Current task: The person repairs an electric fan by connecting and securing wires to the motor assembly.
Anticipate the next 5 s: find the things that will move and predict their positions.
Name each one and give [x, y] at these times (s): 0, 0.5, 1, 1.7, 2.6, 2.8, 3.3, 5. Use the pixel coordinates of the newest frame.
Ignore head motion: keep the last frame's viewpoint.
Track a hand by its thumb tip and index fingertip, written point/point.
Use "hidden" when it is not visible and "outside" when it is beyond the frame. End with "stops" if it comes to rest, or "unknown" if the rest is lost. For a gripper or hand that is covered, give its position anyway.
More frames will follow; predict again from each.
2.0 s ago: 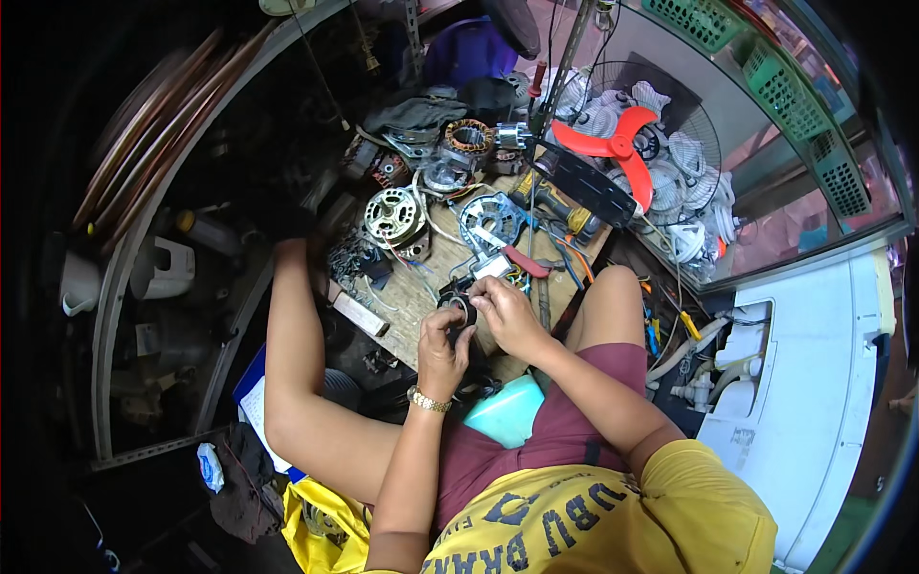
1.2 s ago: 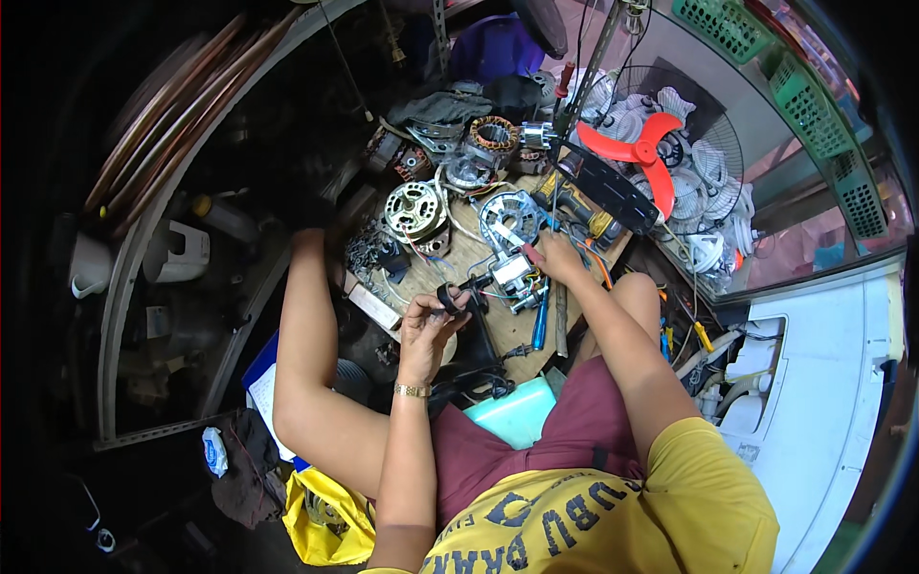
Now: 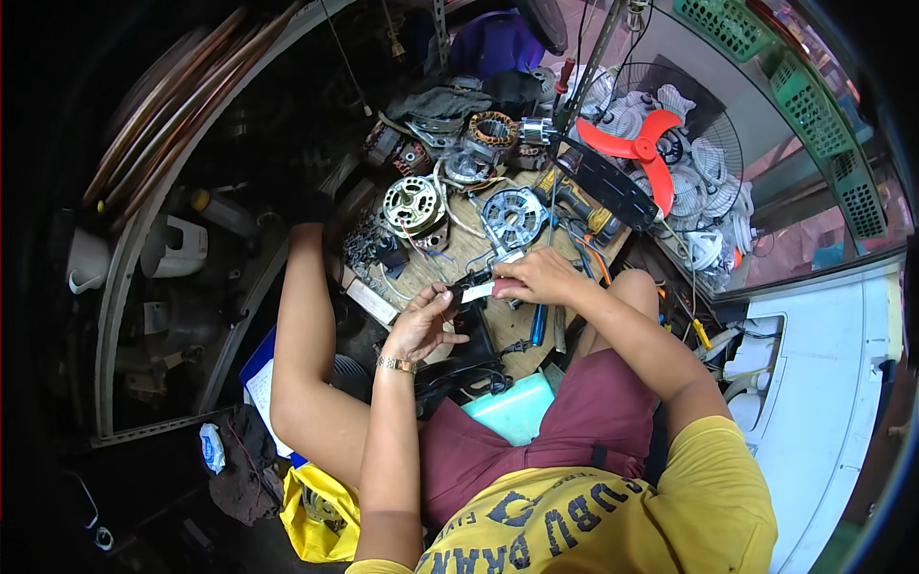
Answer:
red-handled knife: [497, 288] [544, 228] [542, 252] stops
black electrical tape roll: [451, 300] [424, 269] hidden hidden hidden hidden hidden hidden
left hand: [447, 295]/[447, 292] [423, 283]/[416, 268] [457, 279]/[450, 262] [459, 277]/[448, 261] [453, 274]/[442, 265] [452, 274]/[451, 270] [463, 266]/[462, 267] [428, 279]/[430, 283]
right hand: [499, 299]/[496, 277] [548, 240]/[559, 229] [462, 257]/[457, 251] [466, 265]/[465, 257] [462, 265]/[467, 258] [459, 265]/[463, 260] [466, 266]/[465, 256] [435, 282]/[442, 271]

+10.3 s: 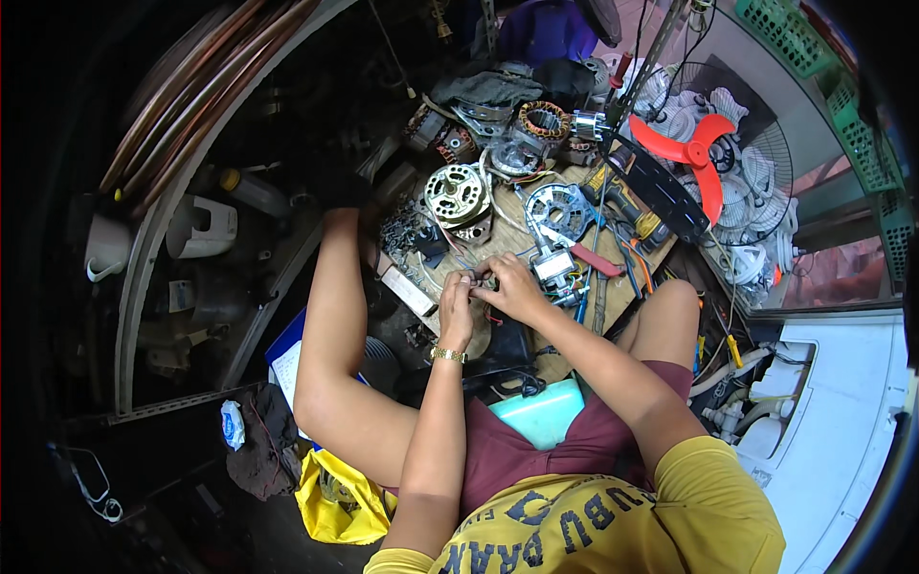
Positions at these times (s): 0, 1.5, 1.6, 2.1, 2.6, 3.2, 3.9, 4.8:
left hand: [465, 279]/[471, 283] [475, 280]/[473, 282] [476, 279]/[473, 281] [471, 280]/[476, 281] [471, 279]/[476, 281] [461, 283]/[463, 279] [455, 249]/[453, 246] [454, 269]/[457, 267]
right hand: [478, 283]/[483, 274] [481, 277]/[486, 274] [480, 278]/[485, 274] [479, 277]/[481, 273] [481, 274]/[478, 267] [484, 279]/[485, 276] [484, 294]/[486, 285] [484, 250]/[486, 239]

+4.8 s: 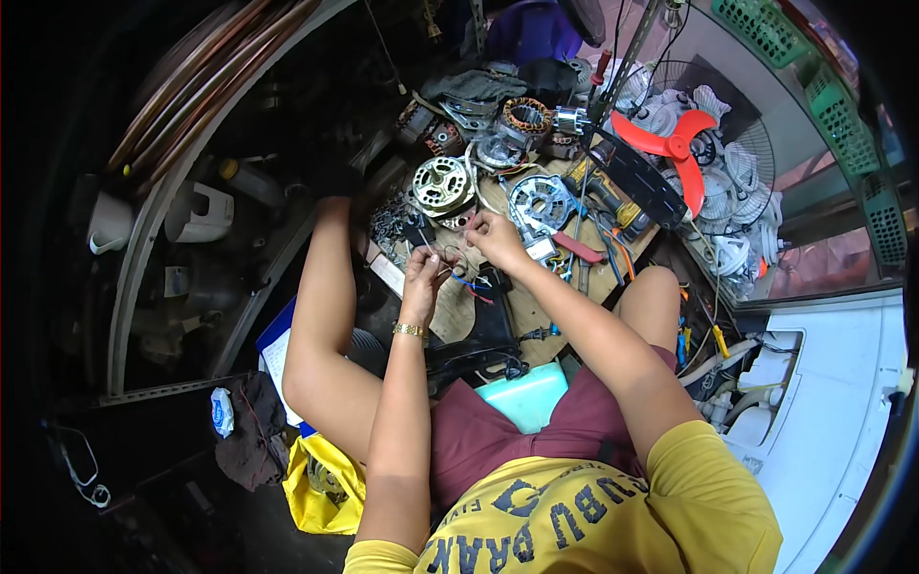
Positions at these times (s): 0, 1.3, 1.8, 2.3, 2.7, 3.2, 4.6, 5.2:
motor lead wires: [452, 270] [470, 258] [467, 267] [469, 264] [473, 257] [465, 263] stops
left hand: [438, 254]/[440, 252] [465, 286]/[475, 270] [472, 292]/[469, 288] [476, 285]/[474, 286] [478, 277]/[479, 274] [468, 279]/[469, 275] stops
right hand: [466, 236]/[468, 226] [485, 261]/[484, 260] [484, 266]/[480, 242] [497, 264]/[499, 261] [484, 197]/[485, 192] [478, 274]/[481, 271] [475, 283]/[471, 274] [474, 272]/[477, 273]

